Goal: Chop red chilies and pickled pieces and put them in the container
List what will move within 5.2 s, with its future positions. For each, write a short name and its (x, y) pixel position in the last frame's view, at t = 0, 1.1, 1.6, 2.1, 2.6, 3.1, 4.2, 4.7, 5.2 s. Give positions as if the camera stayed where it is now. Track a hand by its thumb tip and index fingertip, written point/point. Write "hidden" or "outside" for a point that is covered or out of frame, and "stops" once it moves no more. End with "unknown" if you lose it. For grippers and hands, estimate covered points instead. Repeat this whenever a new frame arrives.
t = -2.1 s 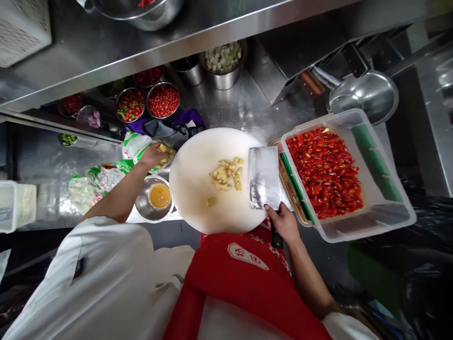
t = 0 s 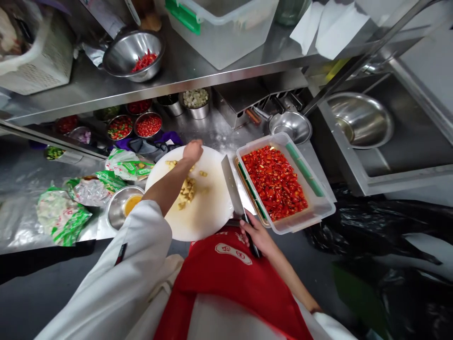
steel cleaver with black handle: (234, 191) (232, 188) (226, 194) (222, 199) (218, 196) (218, 196) (219, 197) (221, 184) (220, 204)
pickled ginger piece: (200, 146) (205, 191) (215, 193) (216, 194) hidden hidden hidden (215, 189) hidden
left hand: (201, 150)/(204, 148) (202, 193)/(207, 190) (216, 195)/(217, 194) (217, 196)/(218, 198) (216, 197)/(216, 200) (215, 197)/(217, 199) (213, 196)/(216, 197) (215, 194)/(216, 195) (194, 162)/(192, 156)
right hand: (241, 221)/(240, 209) (241, 214)/(238, 204) (242, 218)/(237, 215) (242, 231)/(237, 219) (238, 224)/(233, 215) (237, 223)/(231, 217) (234, 219)/(231, 222) (236, 211)/(234, 218) (243, 234)/(246, 244)

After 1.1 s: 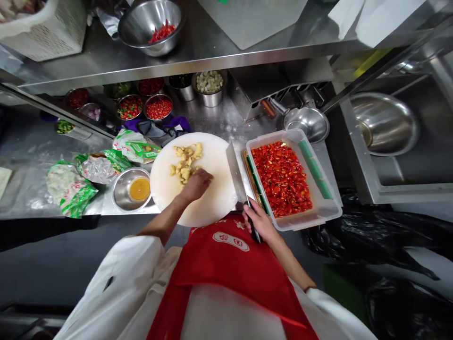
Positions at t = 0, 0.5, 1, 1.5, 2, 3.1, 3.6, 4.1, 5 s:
steel cleaver with black handle: (237, 179) (231, 184) (226, 189) (223, 186) (223, 186) (223, 187) (228, 174) (223, 194) (228, 183)
pickled ginger piece: (210, 179) (220, 182) (220, 184) hidden hidden hidden (220, 178) hidden hidden
left hand: (207, 181)/(211, 179) (220, 185)/(221, 184) (221, 186)/(221, 188) (219, 187)/(220, 190) (219, 187)/(220, 189) (217, 185)/(219, 187) (220, 184)/(220, 185) (201, 150)/(200, 143) (203, 192)/(204, 181)
right hand: (244, 206)/(241, 196) (245, 210)/(239, 206) (244, 222)/(239, 211) (241, 215)/(235, 206) (239, 214)/(234, 208) (236, 209)/(232, 212) (240, 202)/(237, 209) (244, 225)/(246, 235) (239, 208)/(236, 214)

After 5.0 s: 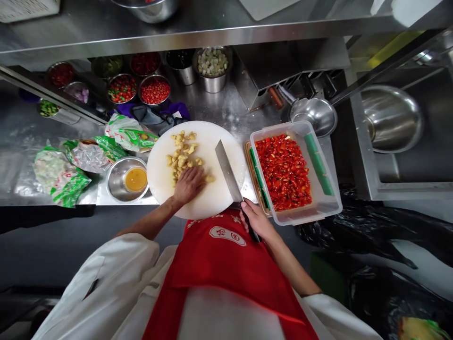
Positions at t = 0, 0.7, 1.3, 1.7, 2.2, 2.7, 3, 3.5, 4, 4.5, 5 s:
steel cleaver with black handle: (230, 177) (224, 179) (221, 183) (218, 177) stops
left hand: (203, 185)/(204, 174) (207, 182)/(212, 175) (217, 179)/(219, 180) (215, 180)/(219, 181) (214, 180)/(217, 182) (211, 180)/(215, 180) (212, 179)/(215, 180) (211, 179)/(214, 181) (207, 177)/(212, 177) (214, 178)/(217, 178) (213, 177)/(215, 179)
right hand: (241, 202)/(237, 208) (235, 206)/(230, 202) (233, 214)/(230, 206) (232, 209)/(230, 203) (233, 207)/(230, 207) (231, 203)/(228, 204) (233, 210)/(230, 205) (233, 208)/(229, 205) unknown

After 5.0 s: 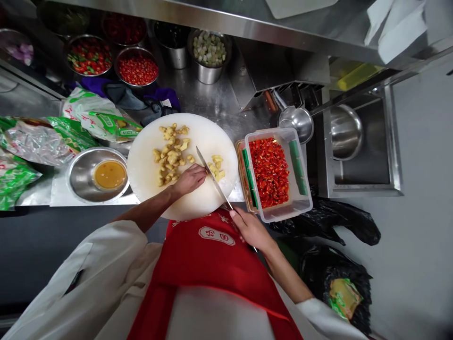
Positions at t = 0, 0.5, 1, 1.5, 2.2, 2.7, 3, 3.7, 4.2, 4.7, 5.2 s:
steel cleaver with black handle: (214, 180) (211, 177) (209, 179) (212, 187) (215, 194) (211, 182) (210, 183) (208, 181) (211, 185) (207, 173) (213, 188)
left hand: (207, 176)/(208, 178) (203, 177)/(207, 178) (202, 178)/(206, 180) (202, 179)/(205, 181) (192, 161)/(194, 162) (205, 186)/(208, 184) (205, 185)/(208, 184) (204, 184)/(207, 184) (204, 184)/(206, 184) (205, 184)/(207, 184) (186, 148)/(187, 146)
right hand: (227, 205)/(221, 203) (226, 207)/(220, 206) (224, 209)/(218, 207) (223, 212)/(218, 216) (237, 227)/(239, 240) (223, 211)/(217, 212) (223, 213)/(217, 209) (221, 209)/(216, 212) (228, 215)/(224, 221) (221, 199)/(222, 212) (234, 220)/(237, 233)

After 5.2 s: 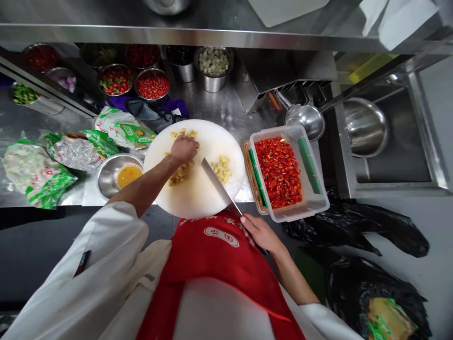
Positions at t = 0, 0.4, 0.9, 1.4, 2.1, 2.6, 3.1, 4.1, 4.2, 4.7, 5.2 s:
steel cleaver with black handle: (219, 186) (226, 182) (221, 182) (218, 182) (215, 180) (226, 180) (226, 180) (226, 178) (223, 181) (225, 181) (220, 183)
left hand: (194, 151)/(195, 149) (206, 163)/(208, 162) (210, 184)/(214, 184) (210, 184)/(214, 184) (209, 183)/(212, 184) (196, 148)/(198, 146) (205, 166)/(209, 164) (205, 163)/(207, 162) (197, 153)/(199, 151) (208, 169)/(208, 167) (211, 184)/(213, 184)
right hand: (241, 216)/(245, 230) (241, 206)/(242, 221) (236, 208)/(231, 212) (233, 208)/(228, 212) (231, 205)/(231, 217) (244, 211)/(245, 225) (240, 205)/(241, 219) (242, 213)/(238, 221) (241, 215)/(239, 225) (239, 209)/(240, 222) (233, 212)/(228, 213)

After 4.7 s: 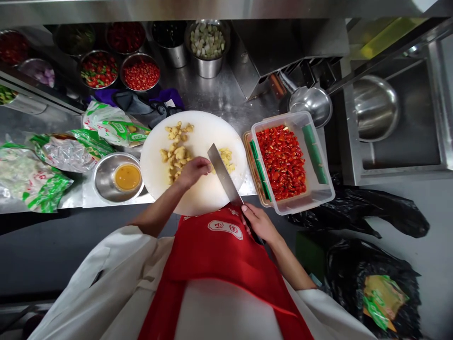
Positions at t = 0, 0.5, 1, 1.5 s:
steel cleaver with black handle: (226, 178) (221, 180) (217, 179) (215, 178)
left hand: (208, 165)/(208, 163) (211, 180)/(214, 180) stops
right hand: (242, 206)/(244, 218) (236, 210)/(231, 210) (231, 211)/(225, 205) (229, 207)/(224, 209)

